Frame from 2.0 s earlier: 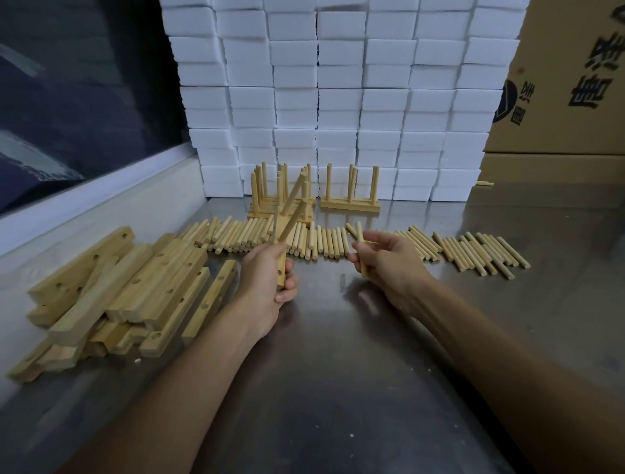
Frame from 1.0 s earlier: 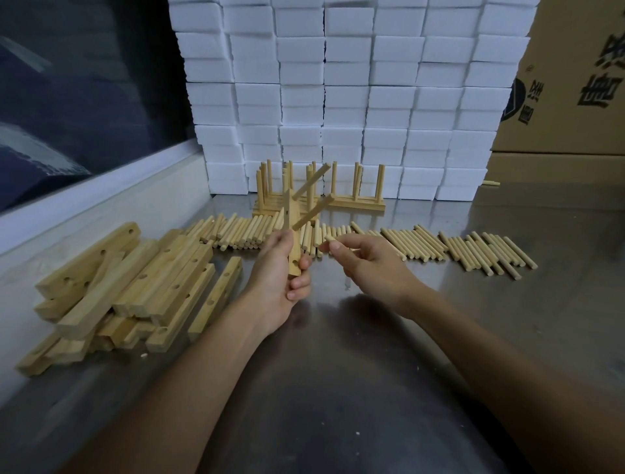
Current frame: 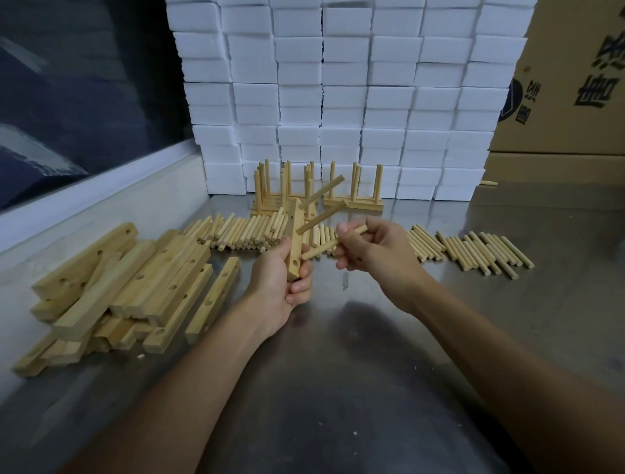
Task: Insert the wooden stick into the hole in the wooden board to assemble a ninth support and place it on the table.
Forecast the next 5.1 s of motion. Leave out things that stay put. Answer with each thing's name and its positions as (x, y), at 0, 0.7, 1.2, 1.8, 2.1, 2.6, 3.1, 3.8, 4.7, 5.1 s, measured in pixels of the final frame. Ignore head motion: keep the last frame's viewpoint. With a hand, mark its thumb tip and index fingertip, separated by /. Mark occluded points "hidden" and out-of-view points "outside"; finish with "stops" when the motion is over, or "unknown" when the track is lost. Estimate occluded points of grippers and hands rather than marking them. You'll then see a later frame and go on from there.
wooden board with two pegs fitted: (295, 240) (295, 240) (296, 239) (301, 237) (298, 236) (290, 239) (277, 245) (363, 210) (355, 208) (356, 208)
round wooden stick: (334, 242) (319, 261) (318, 265) (323, 265) (324, 265) (337, 230) (329, 218) (404, 192) (380, 190) (384, 189)
wooden board with drilled holes: (213, 298) (213, 298) (213, 298) (213, 298) (213, 298) (213, 298) (213, 298) (213, 298) (208, 313) (230, 289)
left hand: (288, 237)/(308, 252) (287, 237)/(303, 255) (289, 237)/(305, 254) (293, 237)/(309, 253) (290, 237)/(307, 254) (297, 242)/(309, 239) (304, 250)/(301, 242) (287, 238)/(288, 240) (252, 269)/(241, 260) (283, 274)/(285, 262)
right hand: (338, 227)/(336, 237) (302, 259)/(301, 259) (305, 269)/(308, 261) (300, 263)/(312, 278) (301, 265)/(310, 275) (322, 234)/(324, 255) (322, 245)/(336, 237) (392, 214)/(392, 217) (389, 209)/(390, 208) (389, 211)/(383, 215)

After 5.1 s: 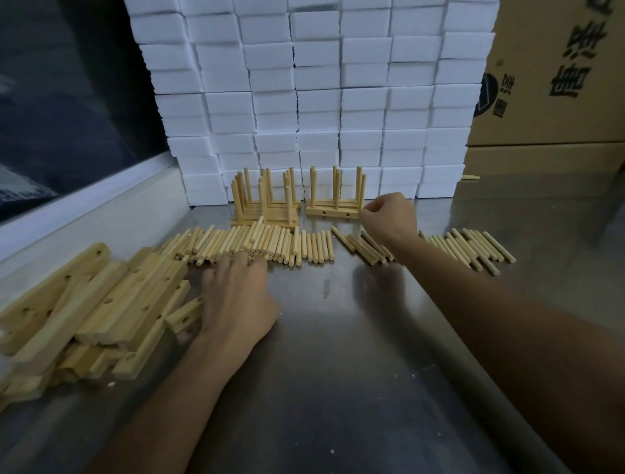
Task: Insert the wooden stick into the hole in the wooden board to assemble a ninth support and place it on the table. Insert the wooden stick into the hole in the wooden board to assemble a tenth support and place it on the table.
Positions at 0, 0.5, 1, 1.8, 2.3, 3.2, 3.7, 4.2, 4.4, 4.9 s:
wooden board with drilled holes: (200, 308) (248, 266) (249, 261) (252, 271) (251, 275) (271, 274) (270, 274) (274, 266) (273, 267) (281, 269)
round wooden stick: (330, 245) (330, 245) (329, 244) (335, 259) (347, 243) (305, 225) (304, 226) (313, 233) (314, 238) (325, 244)
left hand: (262, 286)/(263, 273) (245, 271)/(243, 262) (243, 246)/(262, 244) (251, 237)/(272, 245) (257, 235)/(274, 243) (285, 238)/(294, 220) (292, 244)/(285, 212) (304, 247)/(300, 211) (303, 248)/(296, 213) (310, 255)/(306, 215)
right hand: (369, 213)/(363, 218) (350, 234)/(349, 232) (315, 252)/(321, 241) (342, 276)/(346, 267) (350, 240)/(332, 243) (304, 229)/(303, 222) (309, 227)/(308, 228) (317, 236)/(316, 249) (319, 231)/(306, 248) (327, 245)/(326, 257)

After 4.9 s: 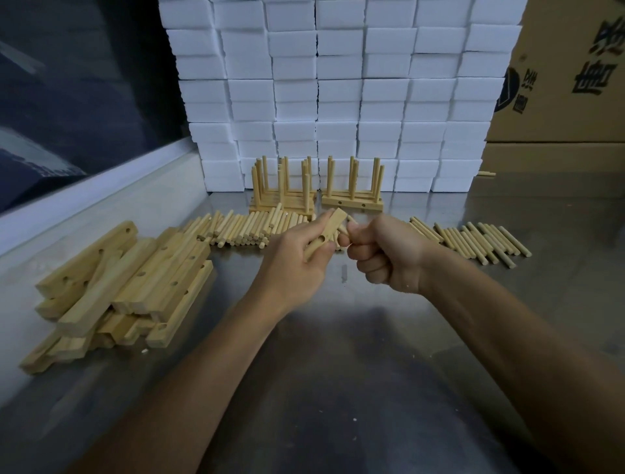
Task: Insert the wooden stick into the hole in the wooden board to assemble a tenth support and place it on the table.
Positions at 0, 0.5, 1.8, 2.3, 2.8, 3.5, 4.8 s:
wooden board with drilled holes: (312, 247) (302, 248) (276, 263) (277, 263) (280, 259) (289, 247) (318, 248)
round wooden stick: (346, 231) (329, 222) (303, 212) (305, 212) (294, 203) (308, 194) (359, 212)
round wooden stick: hidden hidden (373, 230) (375, 238) (364, 233) (383, 230) (328, 248)
round wooden stick: (361, 227) (361, 227) (361, 227) (360, 245) (363, 253) (363, 253) hidden
left hand: (332, 239)/(330, 201) (317, 236)/(316, 202) (280, 238)/(283, 229) (282, 235)/(286, 226) (280, 227)/(289, 231) (285, 232)/(300, 244) (311, 243)/(329, 253)
right hand: (349, 231)/(348, 241) (332, 208)/(330, 224) (360, 236)/(373, 247) (369, 250)/(374, 253) (371, 254)/(359, 227) (382, 228)/(370, 220) (330, 243)/(346, 261)

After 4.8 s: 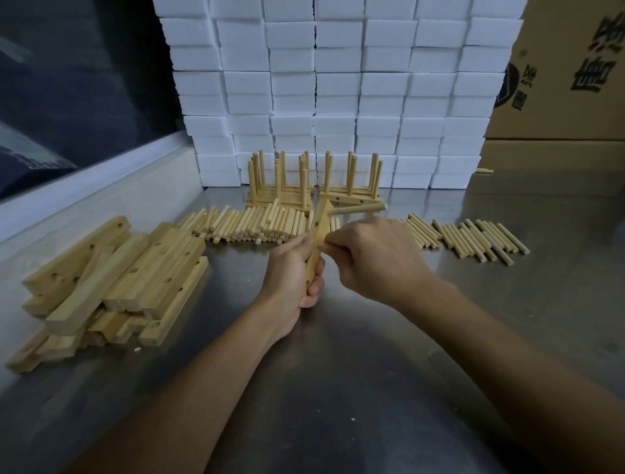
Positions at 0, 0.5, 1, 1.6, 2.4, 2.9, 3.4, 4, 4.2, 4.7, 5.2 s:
wooden board with drilled holes: (316, 244) (319, 244) (319, 246) (320, 246) (283, 233) (283, 233) (286, 231) (292, 229) (296, 230) (297, 232) (307, 233)
round wooden stick: (357, 208) (362, 215) (362, 218) (357, 217) (294, 186) (296, 187) (299, 186) (312, 179) (325, 184) (329, 190) (345, 196)
round wooden stick: (326, 244) (327, 244) (331, 245) (328, 247) (309, 211) (311, 211) (310, 208) (310, 198) (323, 203) (326, 212) (343, 219)
round wooden stick: hidden hidden hidden hidden (384, 246) (377, 246) (355, 234) (323, 236) (314, 247) (324, 254) (329, 252)
left hand: (309, 240)/(327, 249) (313, 240)/(333, 250) (313, 242)/(331, 253) (314, 241)/(329, 247) (288, 239)/(302, 232) (289, 241)/(301, 232) (286, 232)/(302, 234) (282, 226)/(307, 237) (286, 227)/(311, 242) (289, 226)/(309, 254) (298, 229)/(310, 258)
right hand: (329, 240)/(344, 258) (325, 242)/(344, 260) (325, 243)/(339, 260) (326, 240)/(333, 262) (386, 237)/(387, 246) (390, 252)/(390, 249) (364, 230)/(357, 237) (332, 240)/(320, 235) (312, 247)/(310, 247) (310, 253)/(307, 251) (312, 253)/(305, 250)

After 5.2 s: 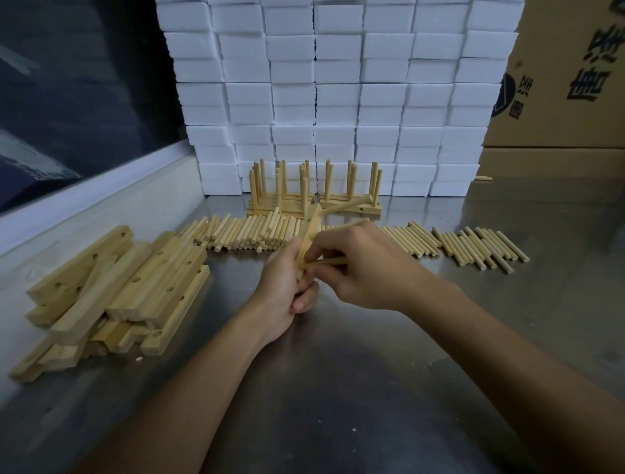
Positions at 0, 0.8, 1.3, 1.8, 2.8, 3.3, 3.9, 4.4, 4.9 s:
wooden board with drilled holes: (308, 242) (306, 243) (314, 244) (310, 240) (293, 236) (324, 230) (349, 211) stops
round wooden stick: (345, 205) (342, 212) (354, 221) (346, 205) (290, 192) (317, 195) (328, 184) stops
round wooden stick: (343, 228) (339, 232) (337, 243) (335, 234) (320, 212) (348, 206) (352, 186) stops
round wooden stick: (329, 261) (312, 267) hidden hidden (352, 234) (382, 216) (377, 190) stops
left hand: (299, 238)/(311, 267) (297, 238)/(307, 266) (306, 242)/(314, 266) (304, 239)/(319, 253) (316, 246)/(317, 243) (273, 239)/(269, 237) (294, 264)/(292, 266) (296, 263)/(294, 261) (294, 264)/(291, 266)
right hand: (313, 262)/(306, 259) (307, 265)/(316, 273) (317, 263)/(330, 290) (312, 259)/(331, 282) (323, 256)/(329, 271) (364, 242)/(363, 250) (370, 214)/(377, 214) (372, 212)/(377, 207) (381, 203)/(385, 203)

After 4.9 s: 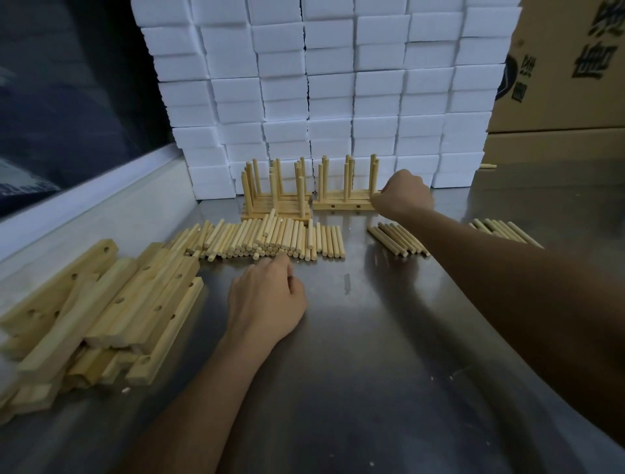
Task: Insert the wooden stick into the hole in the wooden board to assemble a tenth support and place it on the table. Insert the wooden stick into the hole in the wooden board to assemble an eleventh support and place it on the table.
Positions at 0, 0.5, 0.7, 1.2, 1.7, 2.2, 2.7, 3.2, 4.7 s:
wooden board with drilled holes: (166, 302) (166, 302) (157, 314) (168, 312) (168, 313) (254, 289) (271, 275) (269, 276) (273, 264)
round wooden stick: (341, 241) (341, 241) (341, 241) (341, 241) (341, 241) (341, 241) (340, 239) (359, 254) (373, 220)
left hand: (293, 271)/(290, 273) (232, 276)/(209, 260) (207, 279)/(191, 254) (210, 278)/(212, 261) (222, 279)/(211, 271) (266, 283)/(268, 285) (273, 254)/(265, 236) (279, 249)/(271, 247) (272, 230)/(292, 246)
right hand: (382, 199)/(386, 199) (391, 224)/(389, 232) (389, 224)/(389, 230) (391, 226)/(390, 235) (387, 226)/(387, 237) (384, 231)/(383, 237) (323, 264)/(332, 245) (362, 257)/(372, 260) (371, 223)/(362, 220)

